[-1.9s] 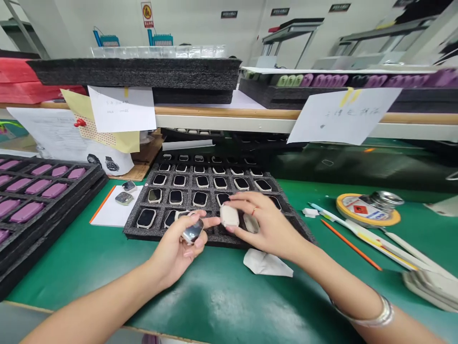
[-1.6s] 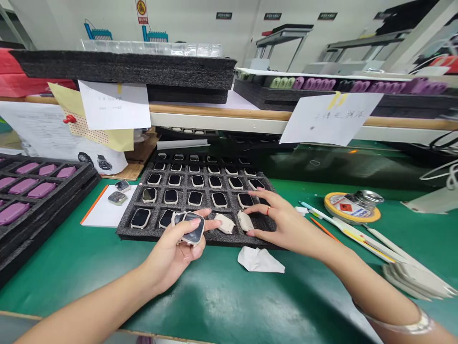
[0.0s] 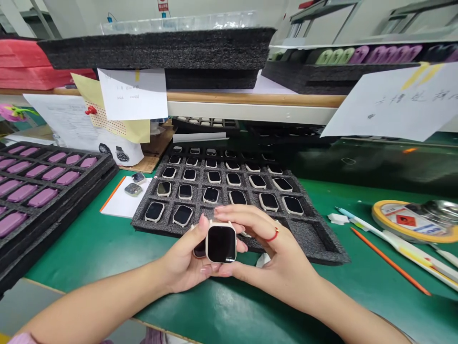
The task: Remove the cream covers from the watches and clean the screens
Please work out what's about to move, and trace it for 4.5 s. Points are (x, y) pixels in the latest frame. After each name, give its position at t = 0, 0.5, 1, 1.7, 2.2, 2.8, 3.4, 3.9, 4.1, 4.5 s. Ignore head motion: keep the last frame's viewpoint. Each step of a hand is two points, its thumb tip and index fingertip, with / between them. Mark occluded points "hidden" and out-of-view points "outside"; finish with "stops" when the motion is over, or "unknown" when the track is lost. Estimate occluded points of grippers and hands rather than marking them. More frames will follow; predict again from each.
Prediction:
cream smartwatch: (221, 243) (221, 242) (222, 242) (224, 244) (226, 252) (256, 238) hidden hidden hidden hidden
cream smartwatch: (200, 247) (200, 245) (201, 247) (201, 247) (204, 236) (209, 241) (229, 244) (224, 237) (225, 242) (226, 245)
left hand: (209, 211)/(242, 230) (207, 213)/(237, 231) (211, 210)/(241, 227) (213, 213)/(239, 232) (220, 224)/(231, 241) (217, 209)/(231, 237) (231, 217)/(250, 237) (216, 211)/(233, 232) (218, 210)/(243, 231) (218, 214)/(240, 237)
right hand: (216, 267)/(217, 220) (218, 262)/(220, 221) (215, 273)/(218, 221) (260, 277)/(228, 264) (214, 268)/(211, 221) (256, 245)/(250, 216) (258, 267)/(259, 227) (239, 231)/(244, 239) (302, 196)/(298, 201) (255, 238)/(247, 238)

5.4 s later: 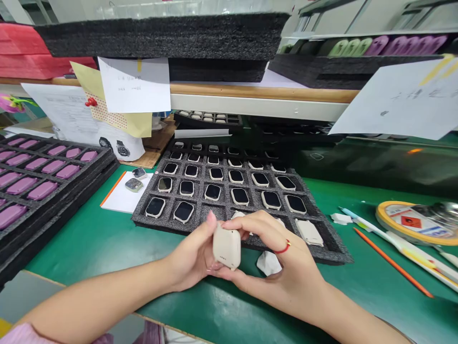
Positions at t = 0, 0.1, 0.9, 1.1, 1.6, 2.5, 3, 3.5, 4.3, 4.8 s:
cream smartwatch: (227, 246) (224, 245) (210, 212) stops
cream smartwatch: (155, 206) (155, 206) (155, 206) (154, 208) (167, 202) (206, 193) (217, 223) (237, 243) (241, 243) (241, 245)
cream smartwatch: (184, 211) (184, 211) (184, 211) (184, 211) (184, 211) (203, 207) (208, 221) (223, 243) stops
cream smartwatch: (296, 204) (296, 204) (296, 204) (300, 201) (282, 193) (279, 194) (259, 244) (262, 249) (265, 247) (266, 249)
cream smartwatch: (271, 200) (271, 200) (271, 200) (271, 200) (274, 200) (271, 198) (241, 235) (250, 247) (253, 246) (255, 248)
left hand: (218, 211)/(241, 239) (218, 207)/(240, 241) (200, 226)/(199, 231) (163, 199)/(162, 202) (173, 206)/(170, 206) (218, 188)/(223, 191) (242, 219)/(244, 222) (235, 215)/(249, 227) (255, 281)/(247, 235) (255, 282)/(246, 240)
right hand: (220, 262)/(223, 227) (222, 259)/(224, 226) (275, 199)/(264, 191) (302, 204)/(289, 196) (289, 206)/(265, 189) (270, 202)/(265, 186) (228, 246)/(220, 193) (217, 257)/(243, 187) (219, 268)/(247, 186) (220, 267)/(249, 186)

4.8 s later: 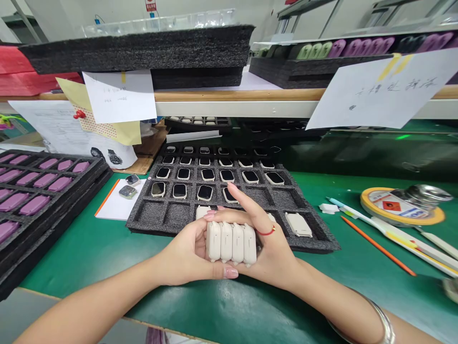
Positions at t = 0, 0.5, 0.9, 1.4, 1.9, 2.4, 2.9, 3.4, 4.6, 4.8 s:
cream smartwatch: (226, 242) (210, 242) (212, 255) (218, 241) (219, 242) (222, 241) (221, 239) (212, 242) (213, 266) (215, 253)
cream smartwatch: (214, 241) (201, 240) (203, 257) (209, 241) (210, 242) (212, 241) (211, 236) (203, 242) (202, 267) (207, 260)
cream smartwatch: (250, 244) (231, 245) (237, 255) (243, 245) (244, 246) (247, 243) (246, 245) (237, 250) (239, 262) (237, 249)
cream smartwatch: (238, 243) (221, 243) (226, 254) (232, 244) (233, 245) (236, 243) (235, 243) (224, 244) (227, 261) (227, 249)
left hand: (242, 276)/(234, 237) (246, 264)/(236, 240) (243, 273)/(243, 237) (244, 291)/(221, 196) (244, 267)/(238, 237) (243, 278)/(237, 228) (232, 251)/(230, 227) (236, 251)/(231, 226) (237, 274)/(245, 237) (237, 276)/(237, 215)
right hand: (211, 265)/(230, 185) (205, 267)/(212, 202) (240, 218)/(211, 195) (207, 262)/(227, 182) (209, 263)/(230, 184) (212, 266)/(231, 182) (214, 255)/(226, 185) (209, 257)/(218, 192) (225, 257)/(203, 208) (203, 279)/(209, 197)

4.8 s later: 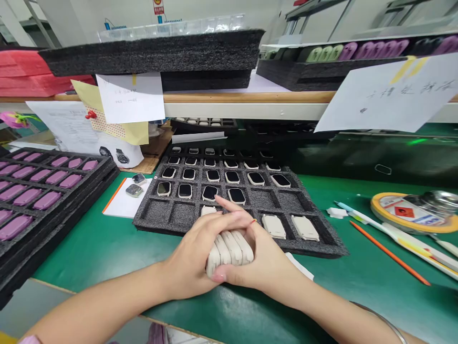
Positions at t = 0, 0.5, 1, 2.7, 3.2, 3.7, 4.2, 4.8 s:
cream smartwatch: (223, 250) (211, 241) (206, 241) (203, 245) (198, 246) (201, 242) (205, 244) (204, 246)
cream smartwatch: (213, 258) (202, 242) (197, 240) (194, 244) (192, 246) (194, 247) (197, 250) (196, 251)
cream smartwatch: (244, 247) (230, 241) (226, 232) (223, 240) (223, 241) (263, 181) (265, 199) (265, 199)
cream smartwatch: (234, 248) (219, 243) (215, 248) (211, 252) (204, 249) (213, 232) (219, 233) (220, 241)
left hand: (243, 275)/(244, 215) (227, 227)/(239, 231) (214, 220)/(228, 221) (209, 226)/(232, 219) (207, 215)/(233, 226) (219, 220)/(226, 217) (219, 220)/(235, 226) (213, 212)/(230, 230)
right hand: (210, 276)/(216, 197) (216, 259)/(214, 208) (227, 241)/(233, 245) (237, 267)/(221, 266) (221, 256)/(221, 219) (258, 188)/(260, 174) (240, 221)/(243, 199) (217, 259)/(221, 248)

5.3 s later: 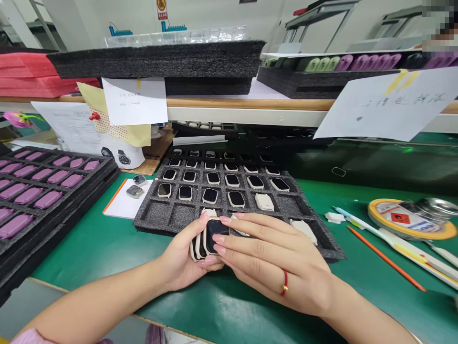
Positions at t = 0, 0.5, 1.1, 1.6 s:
left hand: (209, 212)/(225, 228) (212, 214)/(236, 228) (211, 215)/(235, 238) (213, 217)/(234, 237)
right hand: (228, 258)/(216, 252) (275, 209)/(278, 208) (264, 251)/(246, 243) (235, 267)/(217, 269)

